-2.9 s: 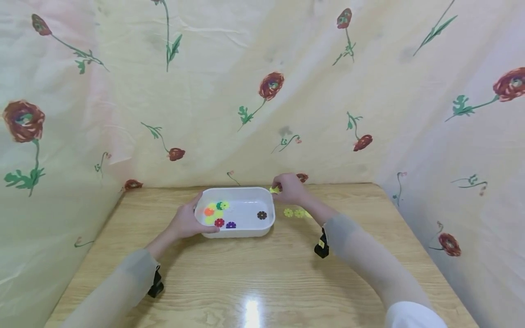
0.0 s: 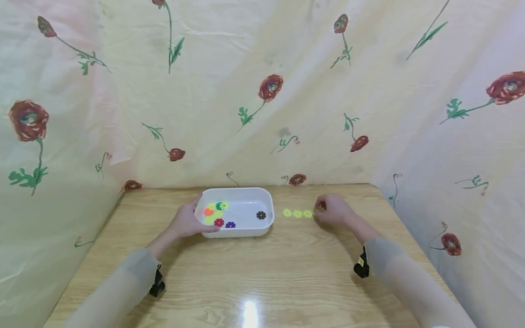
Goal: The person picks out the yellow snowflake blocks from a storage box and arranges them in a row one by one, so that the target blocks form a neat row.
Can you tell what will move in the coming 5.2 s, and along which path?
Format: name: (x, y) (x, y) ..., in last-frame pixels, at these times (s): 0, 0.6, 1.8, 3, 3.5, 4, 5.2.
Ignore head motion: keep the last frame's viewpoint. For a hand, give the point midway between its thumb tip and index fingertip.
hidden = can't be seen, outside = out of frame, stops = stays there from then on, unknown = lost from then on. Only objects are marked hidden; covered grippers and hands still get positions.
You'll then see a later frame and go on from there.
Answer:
yellow snowflake block: (224, 205) (224, 205) (224, 205) (222, 208) (226, 207) (233, 203) (282, 185)
right hand: (324, 210) (288, 186) (241, 196) (232, 212) (235, 213) (239, 206) (287, 187)

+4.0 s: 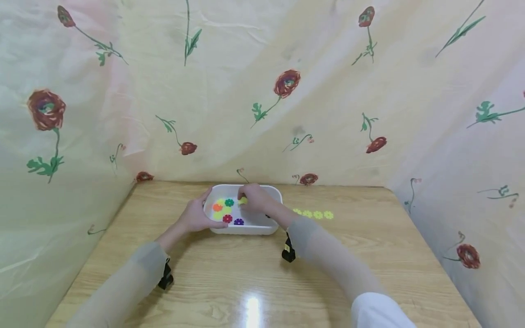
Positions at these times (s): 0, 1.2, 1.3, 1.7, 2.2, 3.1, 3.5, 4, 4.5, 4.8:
yellow snowflake block: (243, 200) (293, 185) (295, 185) (302, 186) (316, 189) (333, 199) (337, 204) (339, 209) (340, 214) (340, 214)
right hand: (249, 203) (298, 186) (300, 186) (308, 187) (320, 191) (339, 201) (344, 204) (345, 211) (347, 215) (347, 216)

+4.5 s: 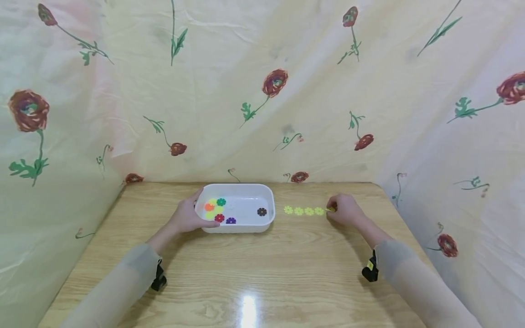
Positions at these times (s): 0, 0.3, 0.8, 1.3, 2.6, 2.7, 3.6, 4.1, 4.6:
right hand: (337, 211) (337, 212) (337, 210) (327, 189) (270, 183) (268, 184) (247, 197) (233, 200) (220, 213)

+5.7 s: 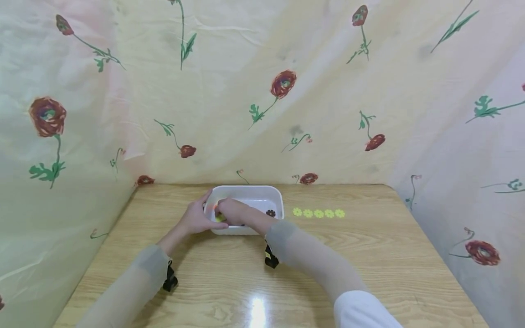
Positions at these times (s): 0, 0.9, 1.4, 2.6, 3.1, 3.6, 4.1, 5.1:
yellow snowflake block: (221, 217) (223, 202) (236, 193) (277, 185) (294, 187) (307, 188) (320, 190) (341, 201)
right hand: (230, 221) (230, 205) (242, 196) (285, 187) (301, 188) (314, 188) (326, 191) (346, 202)

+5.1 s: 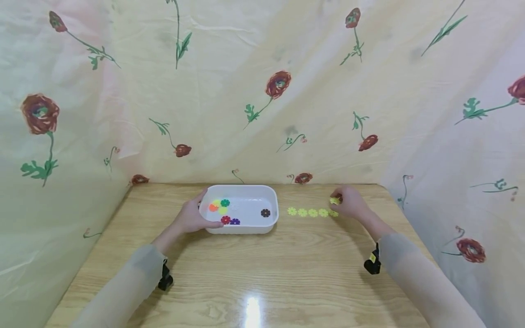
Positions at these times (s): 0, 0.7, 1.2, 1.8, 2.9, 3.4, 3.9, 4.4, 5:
yellow snowflake block: (335, 200) (342, 208) (343, 211) stops
right hand: (340, 201) (349, 209) (350, 212) (350, 213) (325, 189) (305, 185) (285, 185) (266, 189) (248, 195)

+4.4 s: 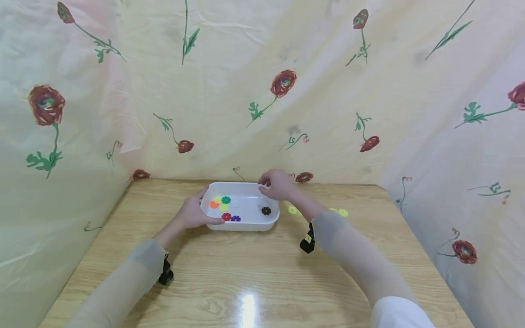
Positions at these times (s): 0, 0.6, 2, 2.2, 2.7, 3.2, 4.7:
yellow snowflake block: (224, 208) (224, 208) (224, 208) (224, 208) (223, 208) (222, 208) (245, 190)
right hand: (267, 187) (250, 192) (234, 205) (231, 207) (228, 210) (228, 211) (251, 194)

